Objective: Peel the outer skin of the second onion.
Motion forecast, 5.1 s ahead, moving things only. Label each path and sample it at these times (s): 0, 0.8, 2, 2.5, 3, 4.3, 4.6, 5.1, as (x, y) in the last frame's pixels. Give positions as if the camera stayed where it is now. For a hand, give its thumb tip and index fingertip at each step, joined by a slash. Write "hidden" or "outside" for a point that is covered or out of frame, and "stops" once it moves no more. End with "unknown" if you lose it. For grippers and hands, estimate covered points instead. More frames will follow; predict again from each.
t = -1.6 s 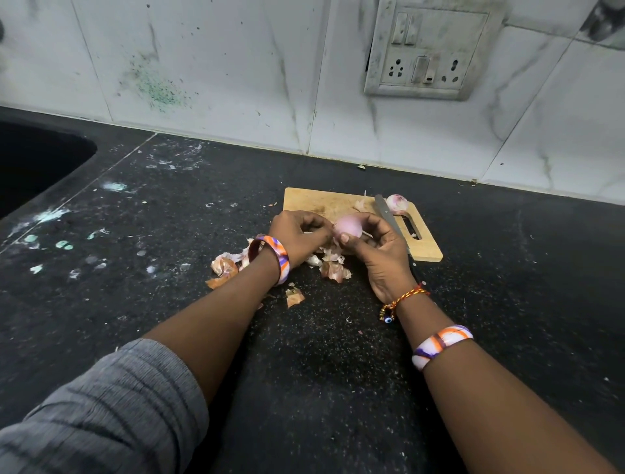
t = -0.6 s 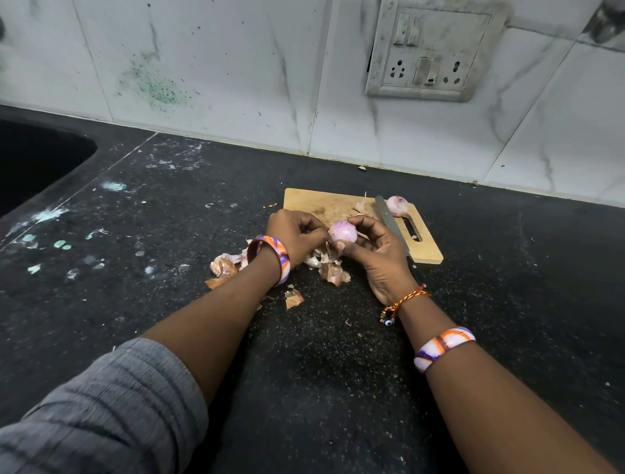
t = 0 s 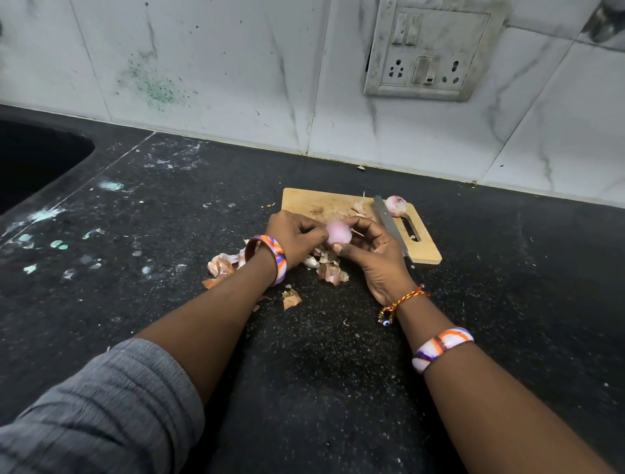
left hand: (321, 230)/(326, 228) (324, 230)/(325, 231) (332, 233)/(333, 229) (331, 229)/(335, 224) (335, 235)/(336, 214) (319, 229)/(322, 221) (307, 228)/(318, 215) (327, 227)/(334, 226)
right hand: (332, 250)/(342, 224) (334, 247)/(341, 221) (348, 224)/(336, 219) (348, 221)/(338, 224) (345, 228)/(339, 214) (346, 221)/(336, 231) (355, 223)/(346, 227) (356, 235)/(348, 218)

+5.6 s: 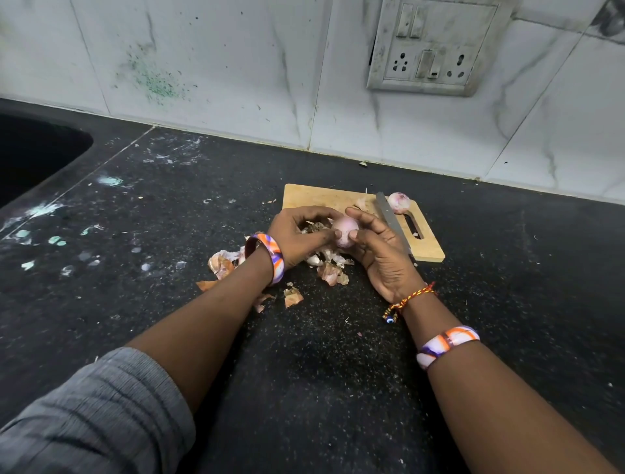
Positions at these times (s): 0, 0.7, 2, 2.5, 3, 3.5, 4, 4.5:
left hand: (337, 234)/(342, 211) (334, 235)/(335, 229) (332, 230)/(328, 218) (318, 229)/(328, 219) (322, 230)/(328, 218) (322, 227)/(327, 220) (323, 230)/(325, 224) (321, 222)/(331, 213)
right hand: (346, 235)/(344, 213) (349, 225)/(337, 214) (334, 257)/(343, 211) (335, 257)/(343, 215) (337, 257)/(339, 220) (338, 254)/(342, 220) (336, 256)/(342, 221) (351, 228)/(347, 211)

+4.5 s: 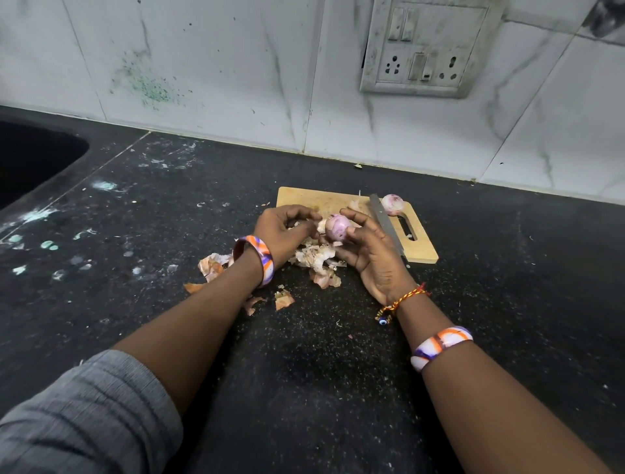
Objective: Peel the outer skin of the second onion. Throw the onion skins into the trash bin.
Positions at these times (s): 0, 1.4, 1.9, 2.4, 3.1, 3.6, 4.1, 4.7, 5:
small red onion: (338, 228) (340, 228) (329, 228) (382, 171) (382, 173) (336, 202) (343, 207) (285, 159) (287, 158)
black-handled knife: (395, 239) (395, 239) (395, 239) (395, 239) (395, 239) (395, 239) (390, 245) (312, 245) (309, 229)
left hand: (313, 224)/(323, 215) (333, 239)/(335, 205) (310, 220)/(317, 230) (297, 180)/(303, 192) (354, 226)/(357, 225) (310, 204)/(316, 200) (344, 208)/(355, 193) (292, 172)/(288, 147) (296, 166)/(291, 145)
right hand: (342, 230)/(338, 213) (355, 214)/(334, 231) (335, 232)/(332, 207) (369, 176)/(377, 162) (372, 185)/(387, 168) (355, 216)/(370, 184) (410, 285)/(415, 242) (349, 272)/(348, 232) (324, 249)/(328, 228)

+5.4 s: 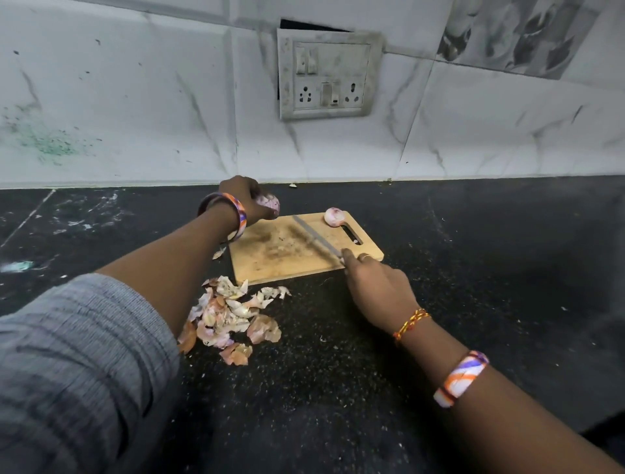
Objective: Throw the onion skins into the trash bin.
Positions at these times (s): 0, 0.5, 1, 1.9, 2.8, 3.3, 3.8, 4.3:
small red onion: (268, 204) (274, 208) (281, 231) stops
pile of onion skins: (230, 318) (230, 318) (230, 318) (263, 307) (265, 286) (174, 279) (169, 280) (180, 295)
left hand: (278, 211)/(265, 198) (283, 211)/(277, 206) (259, 214)/(240, 200) (262, 319)/(265, 288) (248, 256)/(266, 276) (125, 236)/(165, 252) (134, 239)/(150, 265) (147, 257)/(161, 285)
right hand: (350, 266)/(342, 237) (356, 270)/(346, 246) (347, 261)/(353, 241) (259, 288)/(242, 289) (271, 315)/(258, 314) (308, 300)/(287, 288) (252, 297)/(235, 286) (206, 352)/(200, 345)

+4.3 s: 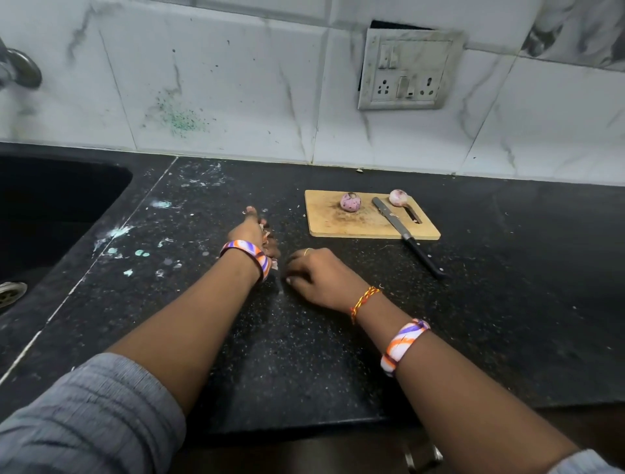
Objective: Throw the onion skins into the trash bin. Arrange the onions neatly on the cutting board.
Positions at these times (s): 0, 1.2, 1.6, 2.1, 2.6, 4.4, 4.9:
pile of onion skins: (268, 241) (311, 254) (287, 252) (297, 260) (260, 280) outside outside
left hand: (252, 205)/(262, 226) (322, 231)/(323, 243) (296, 229)/(291, 245) (306, 246)/(303, 261) (269, 273)/(266, 299) outside unknown
right hand: (292, 277)/(286, 274) (340, 239)/(334, 225) (341, 275)/(330, 271) (369, 302)/(360, 291) (275, 291)/(284, 280) outside (215, 363)/(203, 396)

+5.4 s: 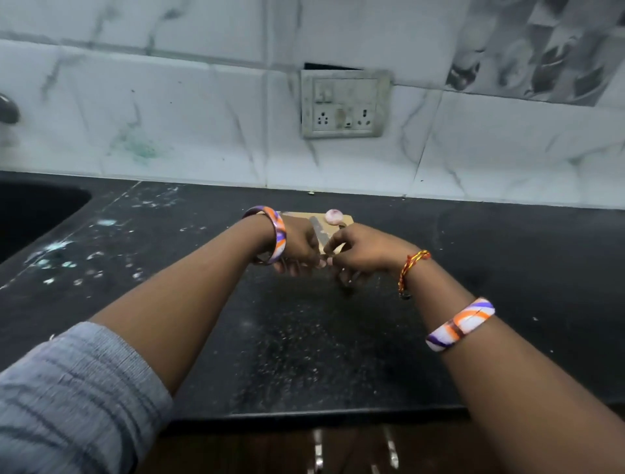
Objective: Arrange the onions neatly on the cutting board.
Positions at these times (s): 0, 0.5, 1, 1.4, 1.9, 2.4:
small red onion: (283, 219) (293, 216) (277, 210) (270, 217) stops
small red onion: (334, 217) (334, 217) (328, 213) (274, 213) (276, 214) hidden
left hand: (322, 262)/(314, 268) (300, 216)/(288, 213) (280, 221)/(275, 214) (274, 237)/(266, 224) (279, 207)/(259, 195) (301, 211)/(300, 197)
right hand: (327, 261)/(323, 253) (332, 257)/(333, 253) (327, 214)/(328, 206) (273, 215)/(267, 206) (321, 226)/(320, 225) (318, 220)/(320, 213)

